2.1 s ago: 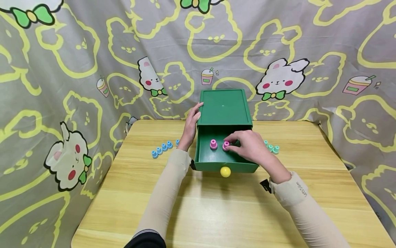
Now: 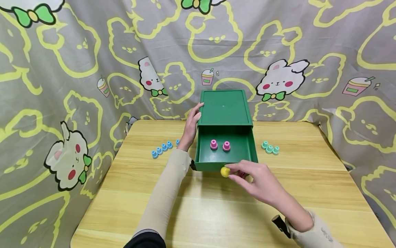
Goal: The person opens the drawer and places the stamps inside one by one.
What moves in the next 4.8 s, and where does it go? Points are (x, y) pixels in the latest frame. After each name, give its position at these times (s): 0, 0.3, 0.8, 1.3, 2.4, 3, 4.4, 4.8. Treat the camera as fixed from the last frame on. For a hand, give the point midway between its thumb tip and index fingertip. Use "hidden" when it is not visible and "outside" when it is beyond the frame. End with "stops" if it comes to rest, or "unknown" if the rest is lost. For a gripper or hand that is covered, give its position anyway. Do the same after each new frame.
green top drawer with yellow knob: (226, 156) (226, 155) (226, 155) (226, 156) (226, 153) (226, 148) (223, 137) (222, 135)
right hand: (229, 175) (228, 177) (224, 177) (224, 176) (224, 172) (224, 165) (222, 146) (222, 143)

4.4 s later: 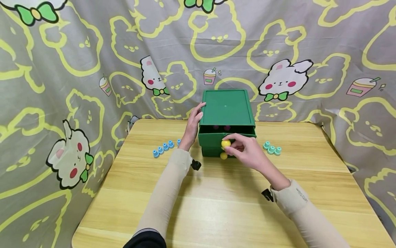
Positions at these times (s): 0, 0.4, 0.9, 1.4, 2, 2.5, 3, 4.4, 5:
right hand: (224, 146) (224, 143) (224, 139) (224, 137) (224, 137) (224, 137) (224, 137) (229, 148) (224, 148)

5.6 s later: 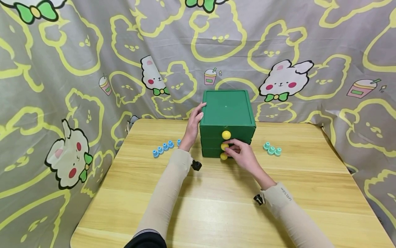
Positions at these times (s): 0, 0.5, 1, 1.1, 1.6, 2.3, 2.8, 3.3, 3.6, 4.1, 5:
green middle drawer with yellow knob: (222, 143) (222, 144) (222, 145) (222, 146) (223, 146) (224, 149) (225, 150) (226, 151) (226, 152) (226, 153) (227, 156)
right hand: (224, 148) (224, 149) (224, 151) (225, 151) (225, 153) (225, 157) (225, 160) (225, 162) (225, 165) (226, 168) (226, 173)

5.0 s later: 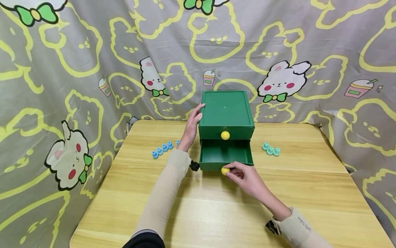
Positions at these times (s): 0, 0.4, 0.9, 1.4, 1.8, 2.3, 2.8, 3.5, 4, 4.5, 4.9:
right hand: (225, 174) (225, 176) (226, 179) (226, 182) (225, 182) (229, 182) (253, 166) (281, 138) (280, 146) (276, 151) (275, 154)

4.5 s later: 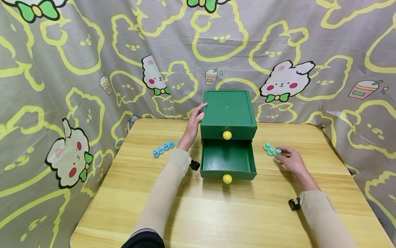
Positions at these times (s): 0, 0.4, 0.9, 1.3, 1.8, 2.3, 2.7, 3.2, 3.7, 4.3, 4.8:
mint green stamp: (278, 152) (277, 153) (278, 153) (279, 151) (279, 149) (276, 148) (270, 146) (264, 146) (255, 146) (236, 147) (223, 148)
right hand: (278, 152) (277, 154) (278, 154) (280, 152) (280, 150) (276, 148) (271, 147) (263, 147) (255, 147) (236, 148) (222, 150)

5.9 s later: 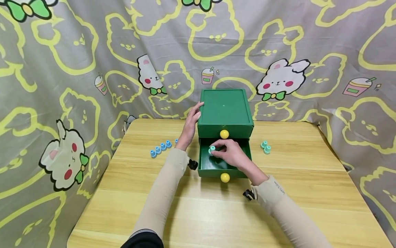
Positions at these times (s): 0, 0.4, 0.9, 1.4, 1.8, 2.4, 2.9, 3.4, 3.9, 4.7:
right hand: (211, 151) (210, 151) (211, 153) (210, 154) (211, 154) (221, 153) (256, 143) (274, 137) (271, 145) (269, 149)

